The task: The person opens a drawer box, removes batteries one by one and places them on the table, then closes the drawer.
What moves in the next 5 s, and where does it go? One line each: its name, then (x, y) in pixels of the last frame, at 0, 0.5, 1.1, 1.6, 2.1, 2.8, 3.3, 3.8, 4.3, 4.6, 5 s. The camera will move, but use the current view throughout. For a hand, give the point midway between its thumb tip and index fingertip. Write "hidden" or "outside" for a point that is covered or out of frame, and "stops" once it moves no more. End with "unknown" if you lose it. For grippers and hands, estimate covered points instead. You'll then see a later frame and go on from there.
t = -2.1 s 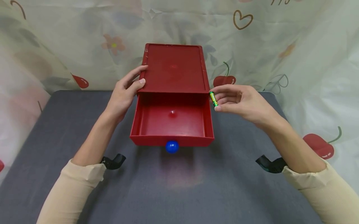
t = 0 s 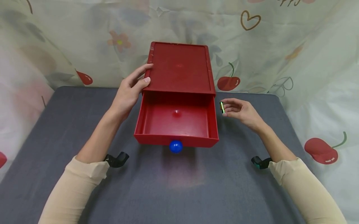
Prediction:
green battery: (222, 108) (220, 114) (220, 117) (219, 119) stops
right hand: (221, 108) (219, 114) (219, 117) (218, 119) (218, 119) (219, 119) (221, 121) (223, 123) (224, 127) (225, 130) (226, 133)

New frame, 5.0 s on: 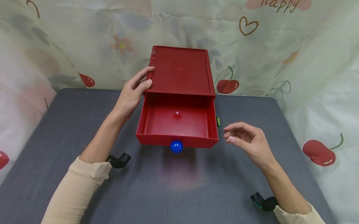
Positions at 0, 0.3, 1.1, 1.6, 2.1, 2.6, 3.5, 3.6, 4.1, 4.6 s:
red drawer with blue knob: (177, 121) (177, 121) (177, 121) (177, 121) (177, 121) (177, 121) (178, 120) (178, 120) (178, 117) (179, 114)
right hand: (226, 134) (225, 138) (212, 153) (194, 160) (182, 155) (175, 151) (172, 148) (173, 148) (174, 142) (174, 136)

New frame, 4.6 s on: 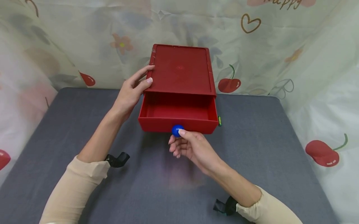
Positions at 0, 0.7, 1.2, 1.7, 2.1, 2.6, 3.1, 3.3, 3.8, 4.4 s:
red drawer with blue knob: (179, 114) (179, 110) (179, 107) (179, 105) stops
right hand: (174, 136) (176, 126) (176, 119) (176, 114) (175, 111) (174, 109) (177, 113) (180, 114) (185, 118) (183, 122)

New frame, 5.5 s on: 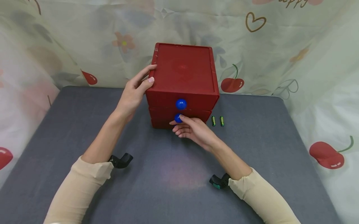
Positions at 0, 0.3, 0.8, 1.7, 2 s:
right hand: (176, 121) (176, 121) (177, 122) (177, 130) (177, 133)

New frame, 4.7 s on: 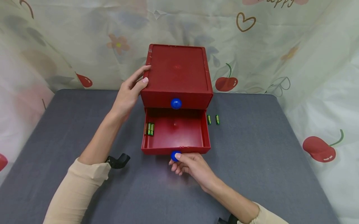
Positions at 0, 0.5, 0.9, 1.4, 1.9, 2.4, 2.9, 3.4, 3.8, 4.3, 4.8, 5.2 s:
right hand: (173, 157) (172, 159) (172, 158) (172, 168) (171, 177) (169, 171) (165, 159) (165, 144) (162, 135) (160, 127) (158, 126) (157, 128)

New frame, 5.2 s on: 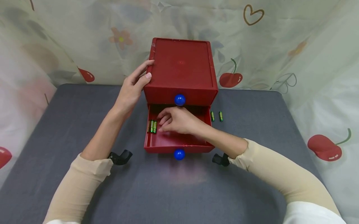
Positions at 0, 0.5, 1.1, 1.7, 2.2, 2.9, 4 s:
green battery: (155, 127) (155, 127) (155, 126) (157, 125) (158, 125) (163, 128) (189, 120)
right hand: (160, 124) (157, 126) (155, 126) (156, 126) (159, 124) (164, 129) (189, 122)

